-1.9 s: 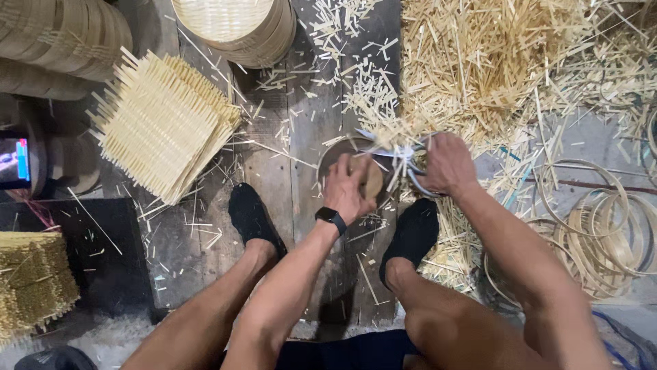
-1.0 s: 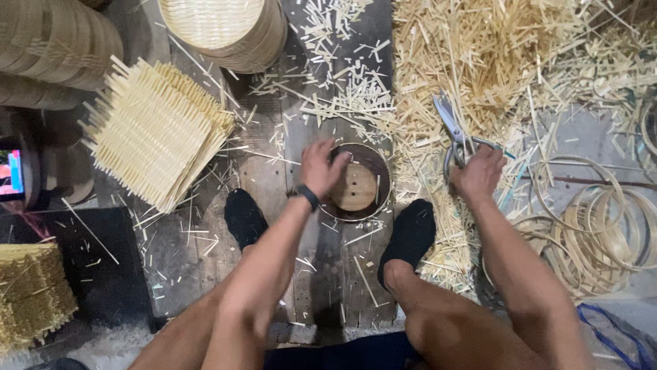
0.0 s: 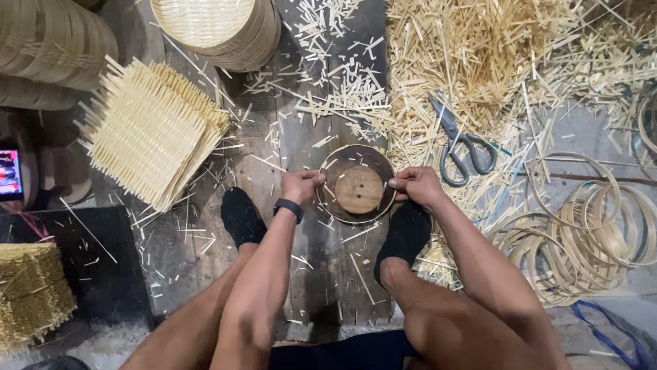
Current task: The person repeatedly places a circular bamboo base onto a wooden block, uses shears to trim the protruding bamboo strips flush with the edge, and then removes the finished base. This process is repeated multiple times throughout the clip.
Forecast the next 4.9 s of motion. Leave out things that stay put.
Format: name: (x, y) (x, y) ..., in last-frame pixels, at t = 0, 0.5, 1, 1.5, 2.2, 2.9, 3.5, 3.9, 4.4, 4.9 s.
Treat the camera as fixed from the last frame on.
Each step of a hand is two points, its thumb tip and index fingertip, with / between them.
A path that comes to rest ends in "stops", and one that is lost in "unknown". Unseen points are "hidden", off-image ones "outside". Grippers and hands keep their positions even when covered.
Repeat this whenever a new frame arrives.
round wooden block: (357, 185) (364, 178) (360, 172) (369, 175) (458, 162) (453, 161) (451, 162) (352, 160) (339, 160) (339, 160)
round woven bamboo tray: (356, 185) (364, 179) (359, 172) (356, 164) (326, 161) outside outside (195, 0) stops
square woven bamboo mat: (147, 132) (147, 132) (147, 132) (147, 132) (147, 132) (147, 132) (147, 132) (147, 132) (144, 124) (184, 126)
left hand: (324, 176)/(321, 173) (335, 200)/(335, 200) (338, 198)/(334, 198) (344, 180)/(339, 160) (368, 175)/(357, 155) (215, 40)/(223, 24) (220, 42)/(223, 22) (319, 150)/(317, 141) (178, 164)/(151, 151) (200, 166)/(199, 160)
right hand: (391, 180)/(394, 180) (388, 192)/(385, 190) (384, 187)/(384, 189) (360, 181)/(377, 161) (434, 174)/(483, 147) (431, 174)/(480, 143) (430, 169)/(474, 145) (390, 154)/(380, 149) (386, 178)/(383, 180) (389, 174)/(383, 177)

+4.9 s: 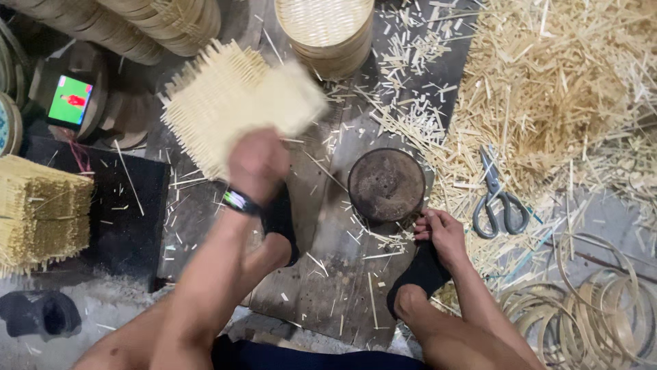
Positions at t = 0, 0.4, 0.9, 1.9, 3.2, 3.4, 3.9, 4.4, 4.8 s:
square woven bamboo mat: (275, 111) (390, 184) (385, 184) (403, 197) stops
thin bamboo hoop: hidden hidden hidden (482, 235) (407, 224) (408, 224) (390, 193) stops
left hand: (281, 150)/(283, 144) (376, 231)/(384, 220) (348, 183)/(340, 178) (428, 163)/(445, 161) (372, 161)/(371, 178) (374, 160)/(362, 175) (353, 174)/(351, 167) (353, 177)/(347, 169) (351, 180)/(348, 172)
right hand: (430, 212)/(422, 212) (429, 205)/(431, 201) (430, 201)/(433, 195) (591, 229)/(564, 226) (476, 187)/(470, 214) (464, 188)/(463, 215) (429, 194)/(436, 187) stops

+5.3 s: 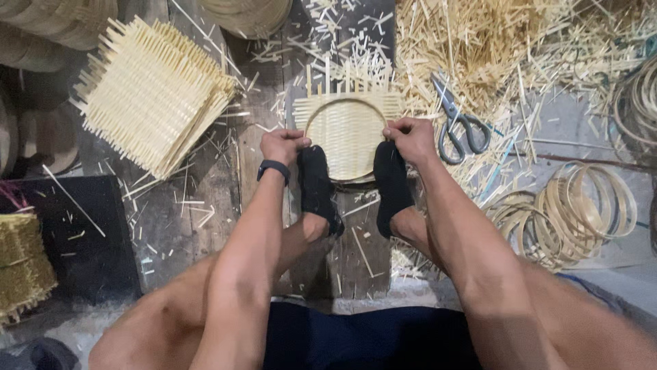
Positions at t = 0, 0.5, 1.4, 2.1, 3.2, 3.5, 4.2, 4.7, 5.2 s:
large metal shears: (455, 117) (455, 117) (455, 117) (455, 117) (446, 123) (469, 155) (406, 132) (411, 129) (408, 126)
round wooden block: hidden hidden hidden hidden (340, 135) (350, 137) (349, 145) stops
square woven bamboo mat: (346, 137) (356, 116) (350, 123) (346, 124) (361, 136) (368, 131) (360, 139) stops
left hand: (308, 142)/(301, 135) (342, 101)/(339, 91) (337, 98)/(336, 101) (313, 112)/(314, 116) (356, 155)/(325, 128) (364, 160)/(348, 117) (364, 166)/(343, 122) (354, 176)/(355, 126) (367, 170)/(343, 126)
right hand: (386, 131)/(390, 128) (332, 178)/(334, 140) (359, 89)/(359, 98) (323, 92)/(346, 106) (445, 155)/(456, 141) (443, 169)/(445, 170) (420, 142)/(427, 131) (415, 139)/(429, 127) (413, 144)/(429, 127)

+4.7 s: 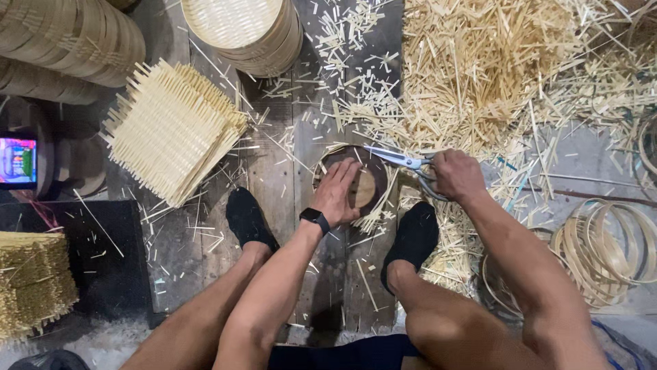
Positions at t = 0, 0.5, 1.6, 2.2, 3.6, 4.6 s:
large metal shears: (417, 165) (413, 163) (411, 165) (399, 165) (407, 170) (468, 147)
round wooden block: (351, 183) (350, 181) (351, 180) (354, 189) (350, 195) (359, 203)
square woven bamboo mat: (352, 185) (350, 182) (351, 182) (354, 189) (350, 195) (358, 202)
thin bamboo hoop: (351, 183) (350, 181) (351, 181) (354, 189) (350, 195) (357, 201)
left hand: (356, 211)/(357, 163) (370, 206)/(346, 163) (367, 202)/(344, 158) (353, 218)/(365, 167) (351, 220)/(377, 188) (360, 163)/(357, 160)
right hand: (422, 174)/(438, 162) (420, 180)/(437, 163) (413, 177)/(432, 165) (414, 180)/(425, 162) (425, 179)/(434, 169) (409, 184)/(415, 175)

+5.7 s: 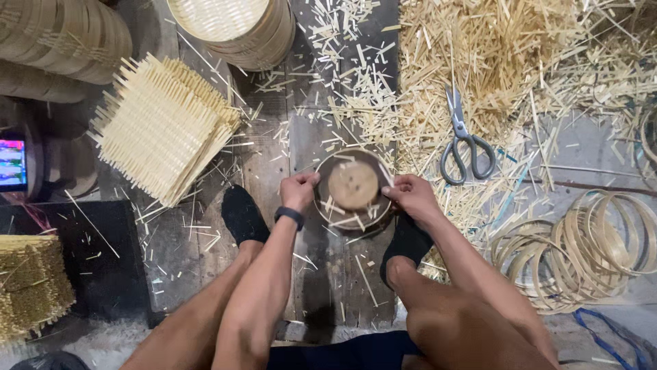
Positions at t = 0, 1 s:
round wooden block: (353, 188) (368, 172)
square woven bamboo mat: (354, 190) (357, 166)
thin bamboo hoop: (354, 190) (358, 166)
left hand: (316, 177)/(316, 178) (342, 171)/(339, 158)
right hand: (386, 188)/(390, 187) (354, 188)/(380, 157)

